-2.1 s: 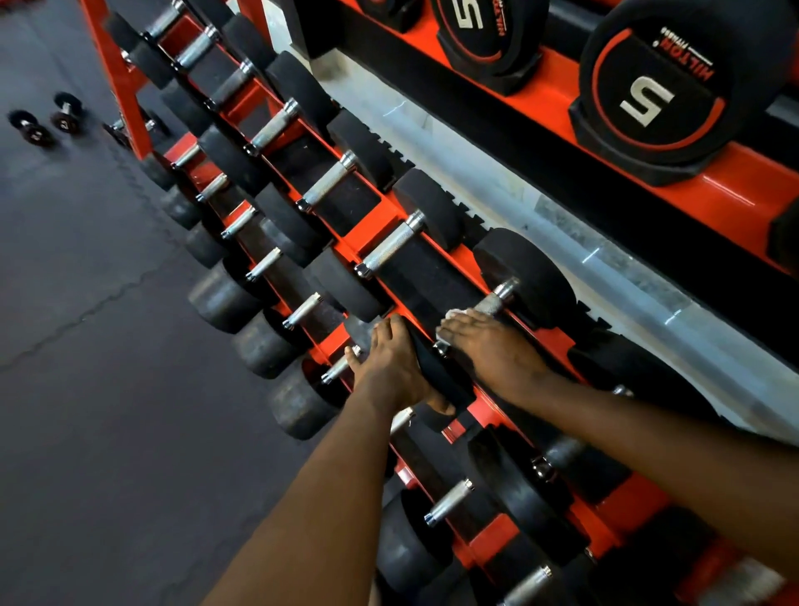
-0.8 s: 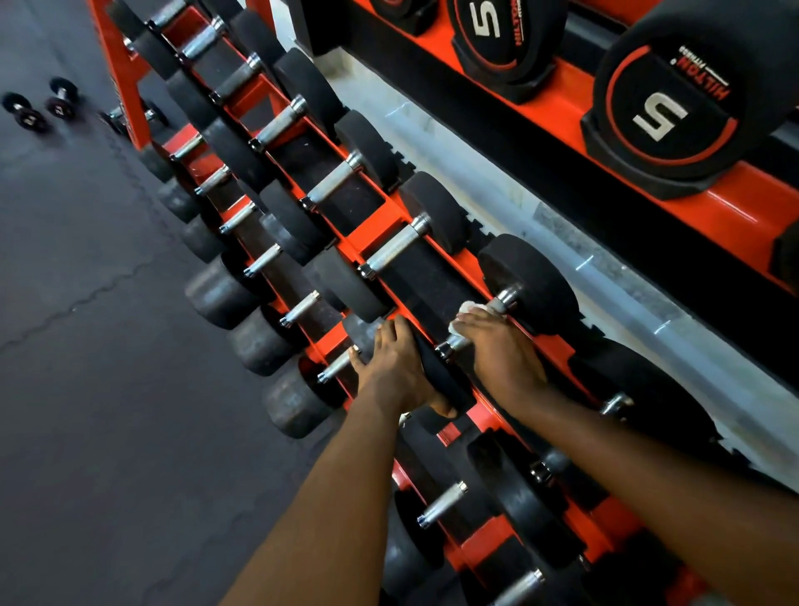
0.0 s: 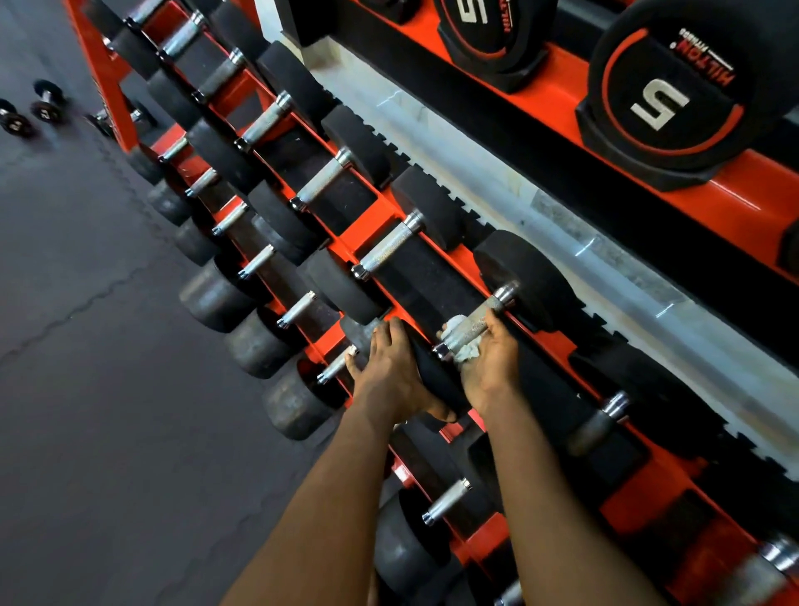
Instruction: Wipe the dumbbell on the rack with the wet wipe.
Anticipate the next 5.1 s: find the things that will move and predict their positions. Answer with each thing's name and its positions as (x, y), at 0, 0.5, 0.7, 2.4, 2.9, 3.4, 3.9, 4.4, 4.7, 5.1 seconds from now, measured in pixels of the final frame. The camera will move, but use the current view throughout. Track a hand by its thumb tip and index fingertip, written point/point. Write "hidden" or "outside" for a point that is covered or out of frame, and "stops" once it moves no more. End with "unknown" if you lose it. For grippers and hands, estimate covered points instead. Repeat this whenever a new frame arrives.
white wet wipe: (459, 337) (476, 324) (487, 331) (496, 342) (499, 333) (501, 323) (428, 303) (348, 253) hidden hidden
left hand: (457, 417)/(393, 316) (456, 417)/(393, 314) (457, 416)/(395, 316) (455, 417)/(394, 316) (456, 418)/(396, 317) (458, 420)/(401, 322) (374, 287)/(320, 237) (358, 312)/(329, 260) (360, 312)/(330, 261) (361, 310)/(327, 255)
right hand: (488, 314)/(453, 322) (477, 317)/(467, 307) (470, 327)/(474, 316) (493, 352)/(488, 341) unknown

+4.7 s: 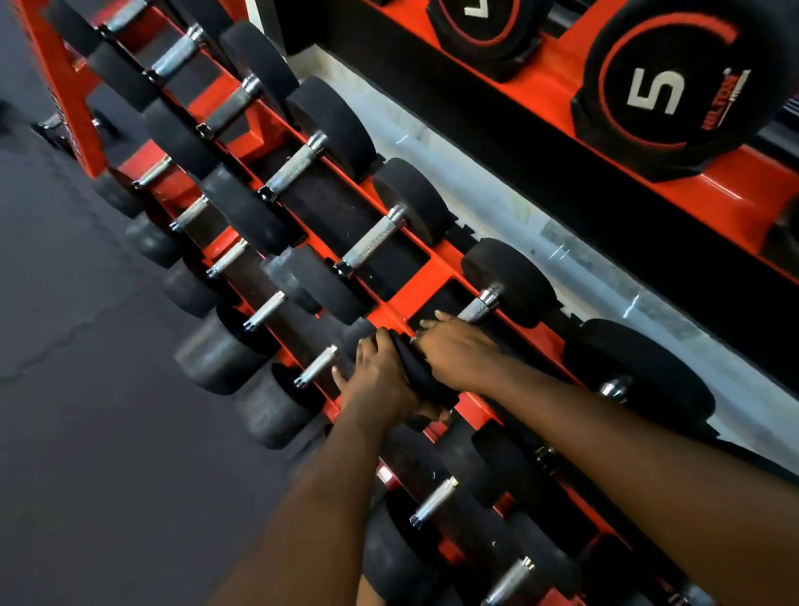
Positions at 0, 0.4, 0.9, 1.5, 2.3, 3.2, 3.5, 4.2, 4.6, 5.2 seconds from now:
white wet wipe: hidden hidden hidden hidden (450, 368) (449, 373) (451, 327) (476, 293) (467, 302) (453, 315)
left hand: (448, 419)/(394, 346) (449, 416)/(390, 339) (448, 416)/(389, 336) (451, 416)/(393, 338) (450, 416)/(391, 338) stops
right hand: (426, 354)/(415, 346) (429, 348)/(426, 346) (425, 348)/(427, 349) (442, 353)/(435, 356) (441, 371)/(429, 359) (443, 382)/(439, 370) (477, 346)/(442, 323) (471, 328)/(454, 311) (439, 321)/(442, 317) (448, 349)/(427, 327)

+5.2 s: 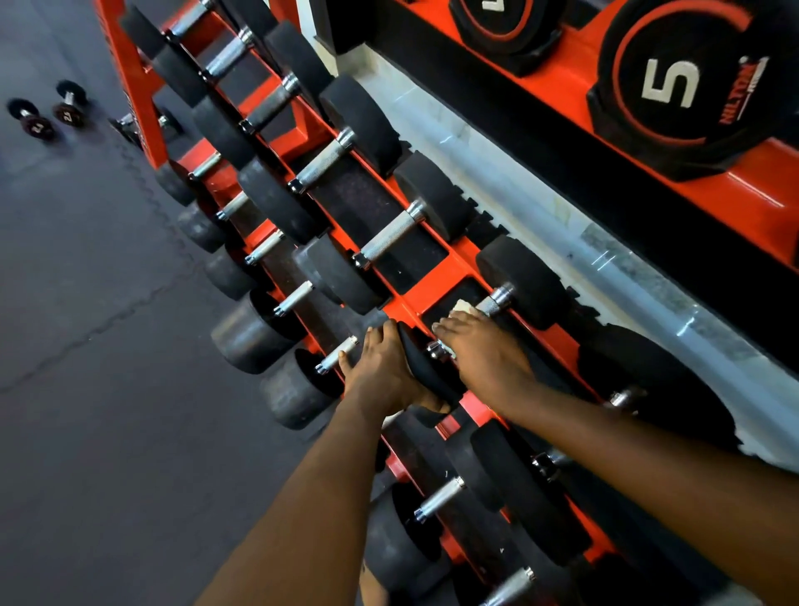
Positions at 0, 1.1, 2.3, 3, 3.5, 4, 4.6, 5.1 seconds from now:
white wet wipe: (463, 310) (445, 331) (478, 291) (492, 308) (502, 321) (501, 311) (480, 350) (407, 274)
left hand: (449, 407)/(397, 324) (452, 407)/(399, 325) (450, 405)/(398, 322) (449, 406)/(395, 320) (453, 408)/(394, 318) (452, 405)/(396, 322) (455, 406)/(399, 326) (374, 291)/(322, 224)
right hand: (455, 343)/(437, 321) (452, 320)/(436, 323) (487, 337)/(484, 289) (469, 312)/(472, 317) (498, 326)/(499, 315) (500, 314)/(489, 300) (478, 353)/(478, 349) (413, 289)/(413, 276)

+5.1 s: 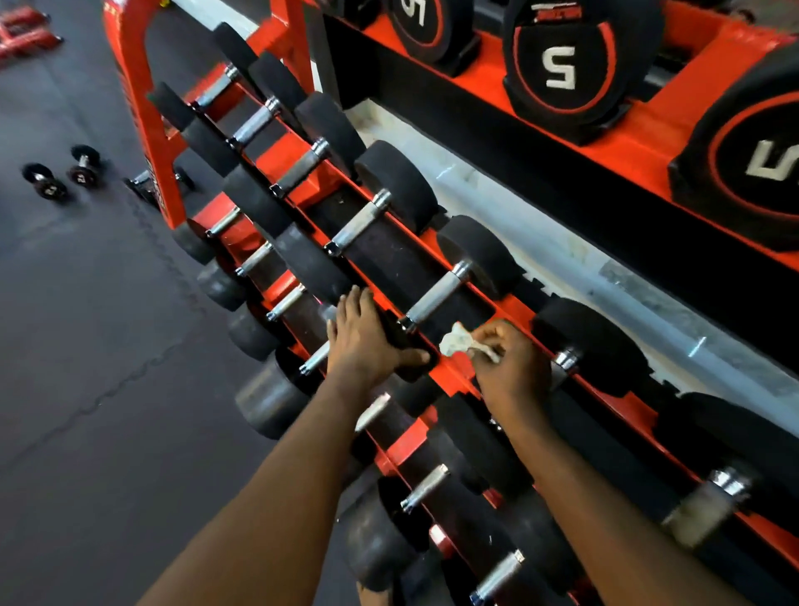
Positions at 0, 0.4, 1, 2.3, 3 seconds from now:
white wet wipe: (462, 341) (394, 304) (395, 301) (407, 306) (448, 271)
left hand: (425, 358)/(365, 289) (400, 381)/(366, 290) stops
right hand: (469, 356)/(470, 343) (404, 331)/(399, 332) (410, 318)/(392, 312) (426, 309)/(411, 303) (433, 300)/(424, 284)

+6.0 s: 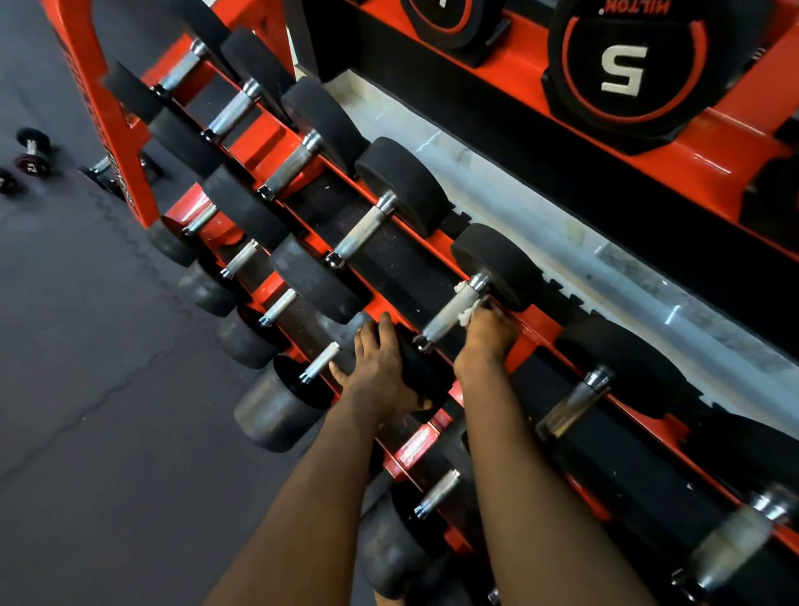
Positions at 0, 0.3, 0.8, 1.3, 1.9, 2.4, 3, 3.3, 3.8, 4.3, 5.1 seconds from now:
white wet wipe: (468, 304) (468, 318) (444, 311) (447, 305) (446, 341) (449, 334) (323, 239) (326, 243) hidden hidden hidden
left hand: (433, 405)/(382, 310) (434, 407)/(383, 311) (433, 408)/(383, 310) (433, 407)/(383, 310) (431, 407)/(382, 310) (406, 359)/(365, 296) (336, 313)/(275, 238) (332, 313)/(271, 238) (329, 311)/(275, 233) (335, 310)/(275, 235) (336, 309)/(276, 231)
right hand: (471, 309)/(474, 299) (464, 315)/(461, 306) (448, 325)/(444, 311) (453, 324)/(447, 303) (440, 343)/(433, 341) (457, 341)/(443, 324) (341, 244)/(325, 230) (347, 253)/(328, 251) (338, 258)/(328, 254) (337, 248)/(336, 254) (323, 245)/(333, 248)

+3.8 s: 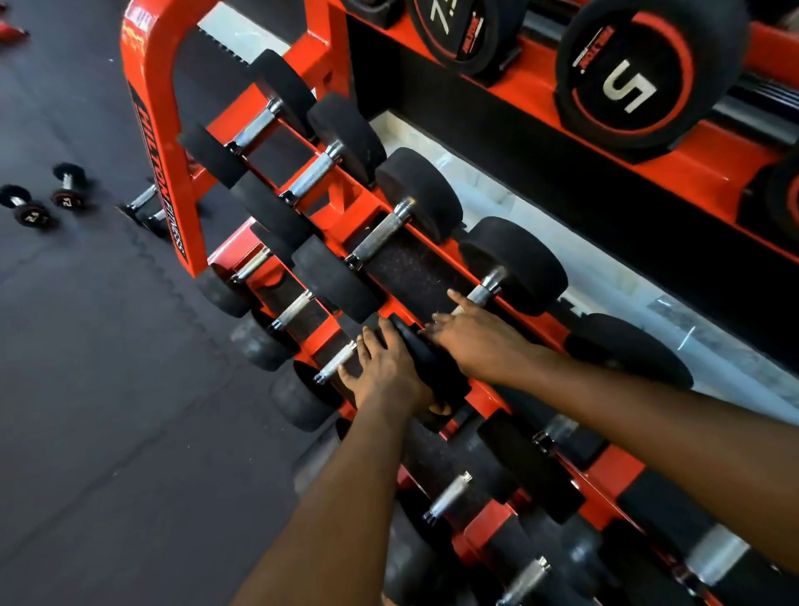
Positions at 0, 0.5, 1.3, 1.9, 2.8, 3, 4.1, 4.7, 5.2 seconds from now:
white wet wipe: hidden hidden hidden hidden (474, 343) (439, 328) (436, 333) (475, 291) (476, 300)
right hand: (447, 344)/(428, 335) (446, 333)/(439, 336) (425, 326)/(430, 326) (427, 328)/(428, 331) (477, 339)/(470, 351) (441, 346)/(433, 344) (464, 337)/(433, 324) (454, 323)/(452, 323) (456, 326)/(439, 319)

